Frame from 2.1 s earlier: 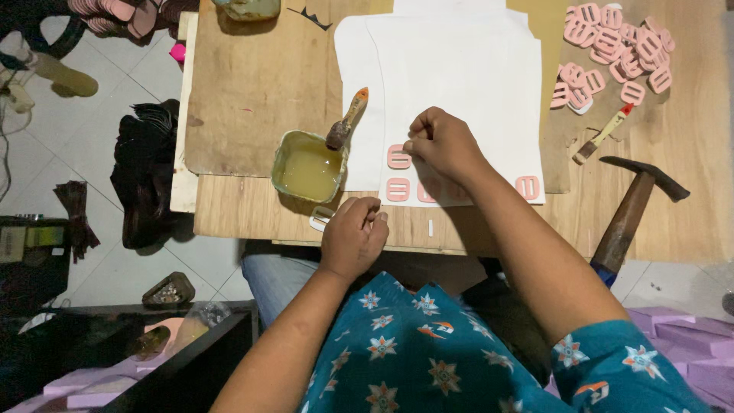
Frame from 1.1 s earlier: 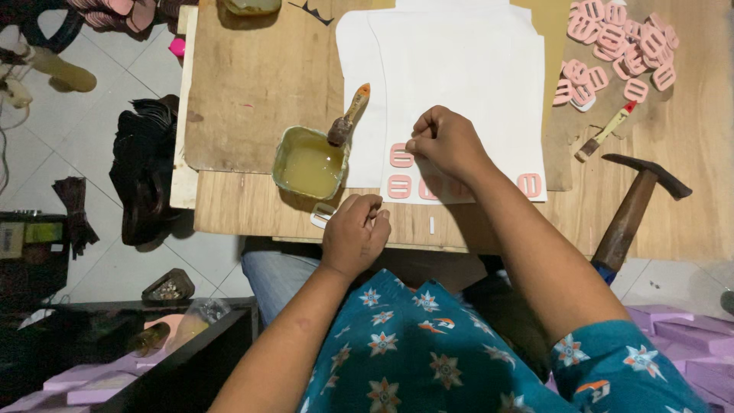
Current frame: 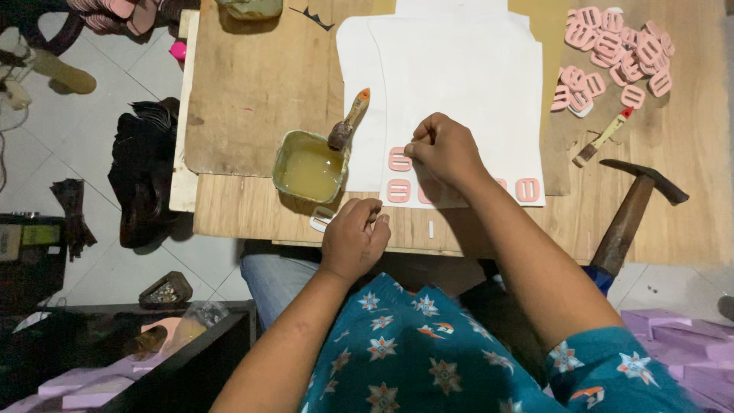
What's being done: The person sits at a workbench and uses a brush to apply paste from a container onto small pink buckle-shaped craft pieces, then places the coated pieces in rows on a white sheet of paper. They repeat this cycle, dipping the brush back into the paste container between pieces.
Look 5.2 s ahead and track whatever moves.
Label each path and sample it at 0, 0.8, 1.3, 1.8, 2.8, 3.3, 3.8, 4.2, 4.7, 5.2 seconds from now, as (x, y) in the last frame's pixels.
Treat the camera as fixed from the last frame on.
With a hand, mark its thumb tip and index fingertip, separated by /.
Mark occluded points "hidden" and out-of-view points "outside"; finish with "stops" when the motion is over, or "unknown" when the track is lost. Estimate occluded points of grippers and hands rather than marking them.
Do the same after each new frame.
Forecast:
pink buckle with white underside: (321, 220) (321, 220) (321, 220) (327, 219) (448, 167) (438, 158) (431, 161) stops
left hand: (384, 218)/(380, 206) (383, 219)/(380, 206) (381, 240)/(380, 227) (335, 232)/(312, 212) (379, 212)/(369, 205) stops
right hand: (408, 149)/(420, 142) (405, 156)/(406, 154) (394, 208)/(392, 194) (383, 241)/(377, 221) (457, 171)/(461, 158) (448, 159)/(454, 151) (443, 156)/(450, 143) (441, 156)/(456, 142) stops

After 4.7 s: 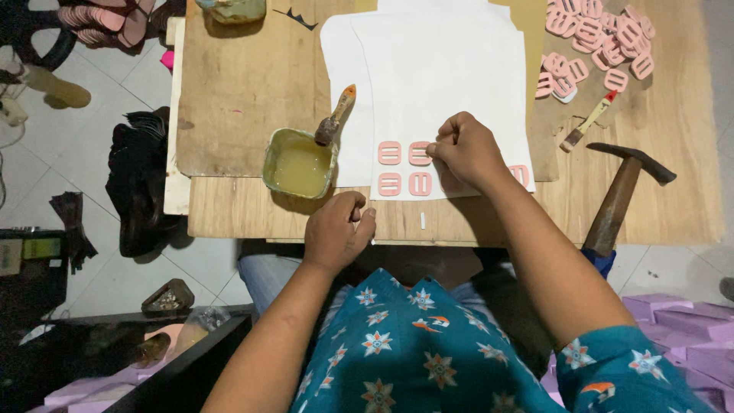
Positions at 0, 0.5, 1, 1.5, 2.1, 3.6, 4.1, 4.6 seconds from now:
small white strip: (423, 219) (423, 219) (423, 219) (423, 219) (423, 219) (430, 229) (426, 241) (553, 187)
small white strip: (373, 241) (373, 241) (373, 241) (373, 241) (373, 241) (371, 232) (415, 241) (550, 201)
left hand: (370, 212)/(361, 205) (370, 212)/(362, 204) (371, 212)/(361, 205) (370, 212)/(361, 204) (370, 212)/(361, 205) (371, 237)/(371, 231) (417, 261)/(408, 237) (391, 212)/(379, 219)
right hand: (430, 149)/(446, 136) (430, 151)/(446, 137) (427, 148)/(446, 137) (426, 148)/(439, 145) (426, 147)/(436, 147) (431, 234)/(433, 225) (431, 246)/(429, 234) (570, 161)/(572, 154)

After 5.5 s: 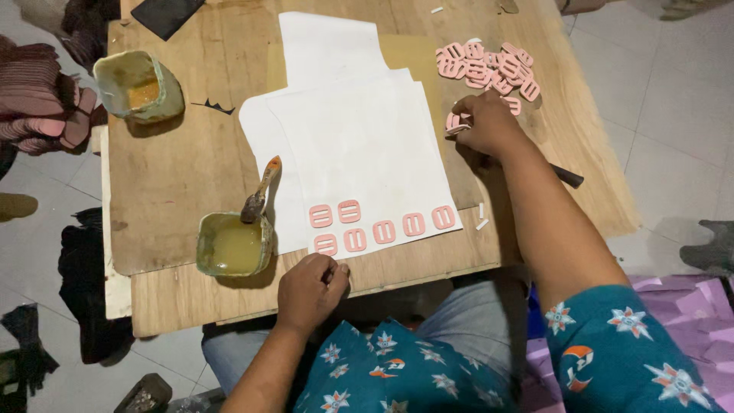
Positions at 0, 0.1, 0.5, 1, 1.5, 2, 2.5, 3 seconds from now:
bunch of pink buckles: (458, 123) (463, 122) (420, 164) (357, 232) (357, 232) (357, 232) (357, 232) hidden
white and pink buckle pair: (472, 129) (472, 129) (472, 129) (472, 129) (475, 129) (409, 186) (317, 224) hidden
wooden paste brush with orange tip: (262, 190) (262, 190) (262, 190) (262, 190) (262, 190) (262, 190) (262, 190) (266, 172)
left hand: (344, 268)/(332, 276) (344, 267)/(332, 275) (345, 264)/(334, 272) (336, 262)/(333, 258) (336, 265)/(334, 260) (340, 264)/(334, 259) (336, 266)/(330, 258) (285, 261)/(194, 256)
right hand: (459, 137)/(458, 110) (462, 138)/(466, 109) (413, 187)/(416, 153) (383, 209)/(382, 172) (471, 145)/(482, 108) (413, 189)/(417, 167) (324, 210)/(325, 203) (270, 180)/(277, 185)

